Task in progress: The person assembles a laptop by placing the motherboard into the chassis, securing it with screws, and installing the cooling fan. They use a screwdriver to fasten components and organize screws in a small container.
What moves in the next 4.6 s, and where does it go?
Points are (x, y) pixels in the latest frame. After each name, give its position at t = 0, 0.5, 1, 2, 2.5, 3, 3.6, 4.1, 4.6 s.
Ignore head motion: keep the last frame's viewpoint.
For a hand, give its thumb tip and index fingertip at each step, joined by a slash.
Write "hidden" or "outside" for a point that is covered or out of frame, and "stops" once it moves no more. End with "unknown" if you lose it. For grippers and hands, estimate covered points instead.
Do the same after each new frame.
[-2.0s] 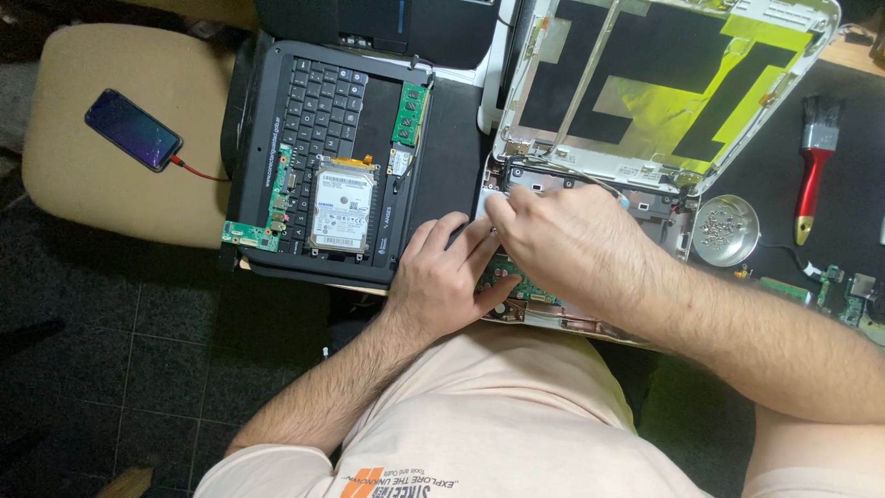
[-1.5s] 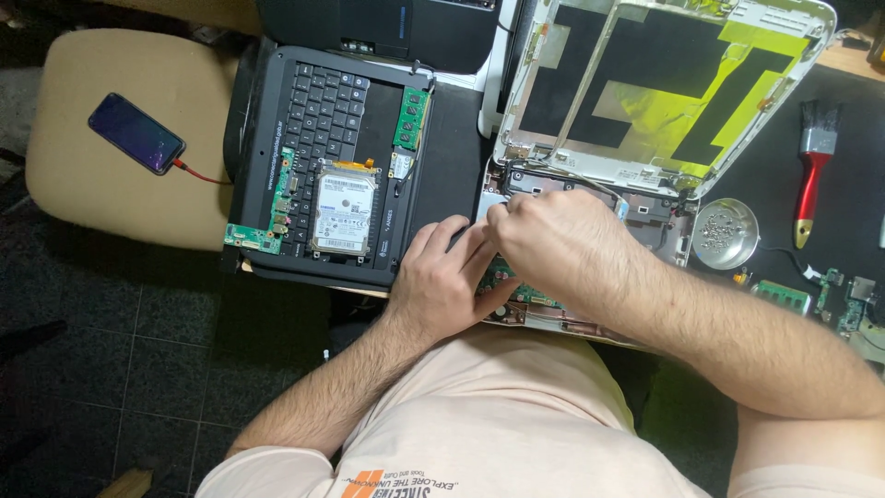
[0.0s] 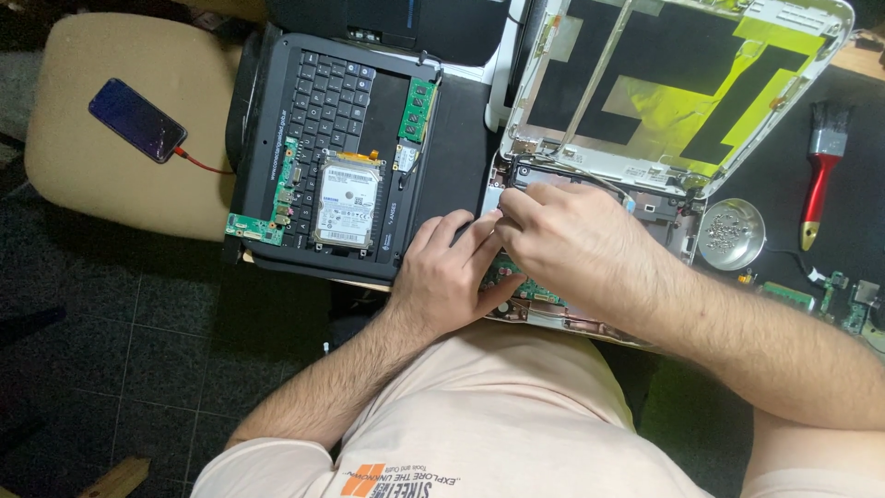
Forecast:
small orange-handled screwdriver: hidden hidden hidden hidden (503, 224) (512, 167) hidden hidden hidden
left hand: (525, 272)/(505, 232) (527, 274)/(501, 236) (531, 274)/(503, 236) (530, 276)/(501, 240) (528, 274)/(504, 233) (537, 281)/(500, 211) stops
right hand: (522, 237)/(519, 231) (527, 234)/(521, 226) (522, 228)/(525, 223) (518, 234)/(518, 220) (525, 231)/(521, 222) (525, 185)/(530, 186) (511, 193)/(511, 189) (514, 186)/(511, 177) (514, 178)/(520, 177)

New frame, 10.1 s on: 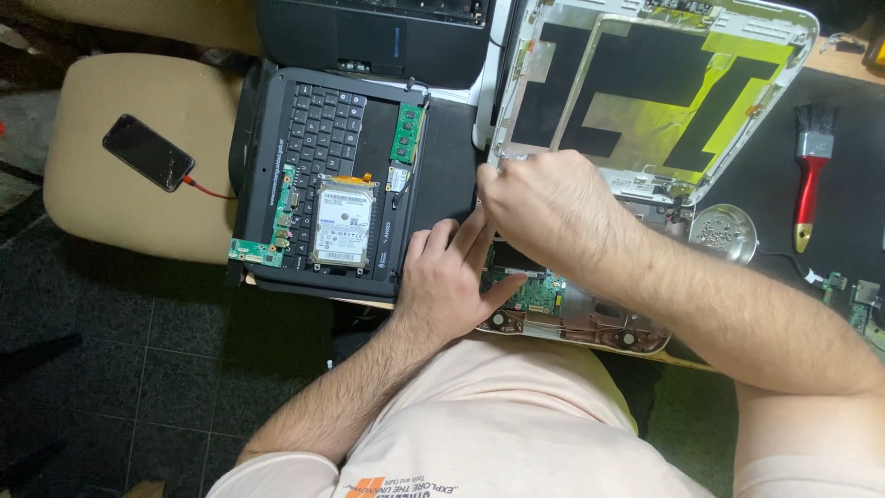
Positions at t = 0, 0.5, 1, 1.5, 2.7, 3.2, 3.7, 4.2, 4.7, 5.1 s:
small orange-handled screwdriver: hidden hidden hidden hidden hidden (620, 268) (611, 314) (617, 309) (626, 300) (531, 251)
left hand: (530, 278)/(493, 219) (526, 278)/(492, 222) (527, 278)/(492, 221) (520, 273)/(492, 225) (513, 267)/(491, 226) (514, 263)/(500, 241) (528, 261)/(521, 228) (528, 246)/(529, 234) (525, 240)/(521, 239) (503, 244)/(503, 239)
right hand: (503, 195)/(510, 191) (498, 196)/(503, 186) (500, 199)/(508, 197) (498, 201)/(494, 195) (507, 191)/(518, 194) (627, 269)/(626, 265) (613, 308)/(610, 306) (624, 311)/(633, 296) (602, 287)/(604, 267) (552, 234)/(549, 236)

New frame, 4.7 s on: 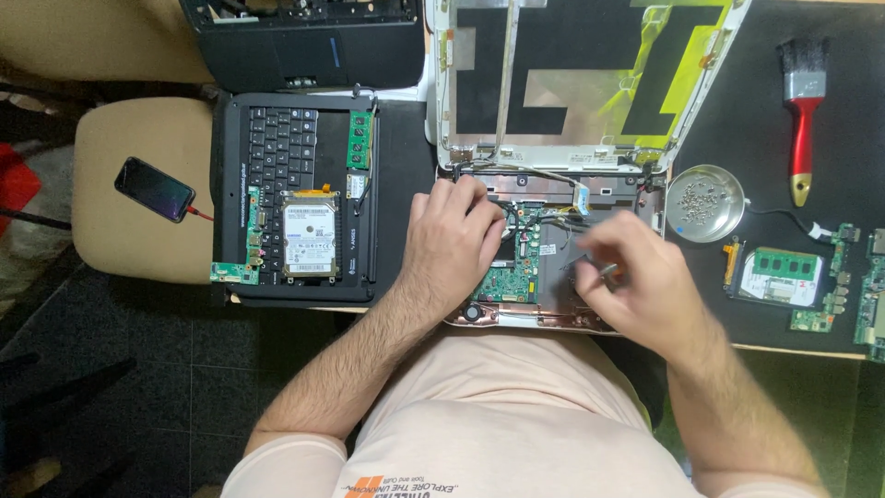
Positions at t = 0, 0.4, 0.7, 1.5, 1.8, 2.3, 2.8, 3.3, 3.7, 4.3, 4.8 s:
small orange-handled screwdriver: (606, 271) (506, 232) (503, 230) (504, 222) (502, 230) (502, 227) (512, 223) (508, 227) stops
left hand: (498, 221)/(494, 221) (474, 229)/(473, 224) (477, 231)/(469, 224) (473, 223)/(468, 224) (469, 227)/(466, 224) (481, 245)/(478, 221) stops
right hand: (581, 261)/(579, 240) (525, 212)/(521, 215) (524, 224)/(511, 210) (511, 226)/(507, 210) (511, 226)/(510, 211) (511, 224)/(512, 210) stops

